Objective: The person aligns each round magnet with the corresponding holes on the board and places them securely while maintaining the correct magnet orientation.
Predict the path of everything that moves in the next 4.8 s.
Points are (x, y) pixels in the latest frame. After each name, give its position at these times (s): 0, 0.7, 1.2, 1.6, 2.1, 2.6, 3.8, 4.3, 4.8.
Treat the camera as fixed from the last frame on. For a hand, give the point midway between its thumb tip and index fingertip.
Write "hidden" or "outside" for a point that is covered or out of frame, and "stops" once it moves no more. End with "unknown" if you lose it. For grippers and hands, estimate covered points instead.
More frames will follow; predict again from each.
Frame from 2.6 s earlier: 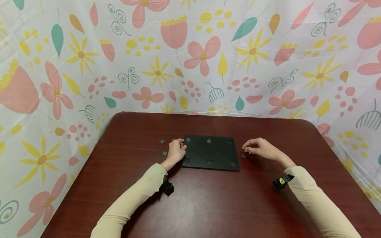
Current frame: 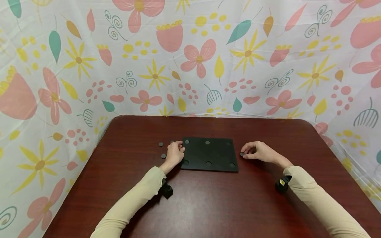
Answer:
round dark gray magnet: (242, 154) (242, 150) (241, 148) (240, 147) (238, 145) (235, 144) (229, 142) stops
right hand: (248, 155) (249, 150) (247, 149) (246, 149) (244, 146) (241, 145) (236, 143) stops

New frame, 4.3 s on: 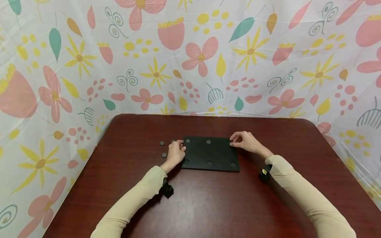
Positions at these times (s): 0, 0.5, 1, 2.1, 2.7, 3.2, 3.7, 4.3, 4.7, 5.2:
left hand: (191, 144) (191, 144) (191, 144) (191, 144) (191, 144) (191, 145) (189, 144) (180, 137) (169, 137) (167, 141)

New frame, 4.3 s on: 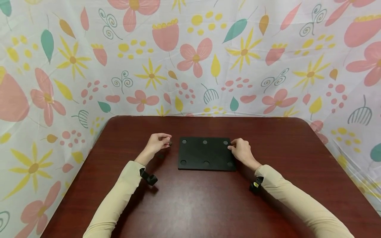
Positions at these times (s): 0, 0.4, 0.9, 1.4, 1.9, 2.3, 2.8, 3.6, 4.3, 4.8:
round dark gray magnet: (158, 144) (158, 144) (158, 144) (158, 144) (158, 144) (159, 144) (159, 144) (158, 142) (161, 141) (166, 143)
left hand: (176, 138) (165, 138) (164, 142) (165, 144) (165, 145) (165, 145) (165, 145) (164, 142) (168, 142) (173, 144)

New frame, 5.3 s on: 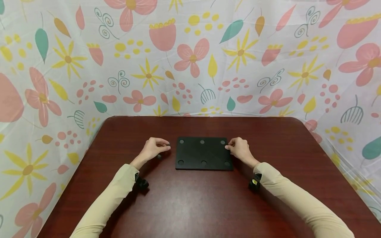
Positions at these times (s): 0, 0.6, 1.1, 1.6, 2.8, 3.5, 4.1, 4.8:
round dark gray magnet: (168, 145) (175, 152) (177, 157) (179, 160) (181, 163) stops
left hand: (176, 147) (182, 153) (184, 158) (185, 161) (184, 155) (175, 145) stops

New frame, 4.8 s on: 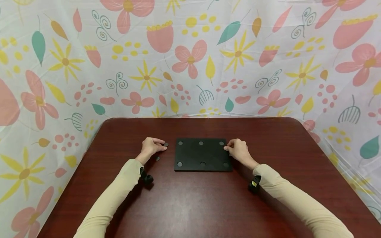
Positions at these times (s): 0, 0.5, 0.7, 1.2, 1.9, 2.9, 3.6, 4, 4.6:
round dark gray magnet: (166, 144) (166, 144) (166, 144) (167, 144) (165, 143) (166, 143) (170, 146) (175, 147) (178, 150)
left hand: (172, 146) (172, 145) (172, 145) (173, 145) (171, 145) (173, 144) (177, 147) (181, 148) (184, 151)

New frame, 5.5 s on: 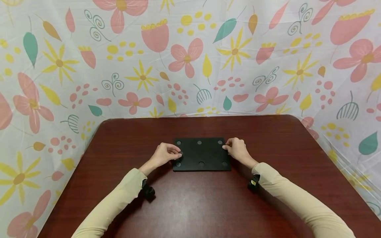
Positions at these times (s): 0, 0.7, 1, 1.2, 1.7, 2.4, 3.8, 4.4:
round dark gray magnet: (181, 153) (185, 155) (186, 157) (187, 157) (189, 158) (194, 160) (200, 163) (201, 164)
left hand: (187, 154) (191, 156) (192, 158) (193, 159) (195, 159) (201, 161) (207, 163) (207, 163)

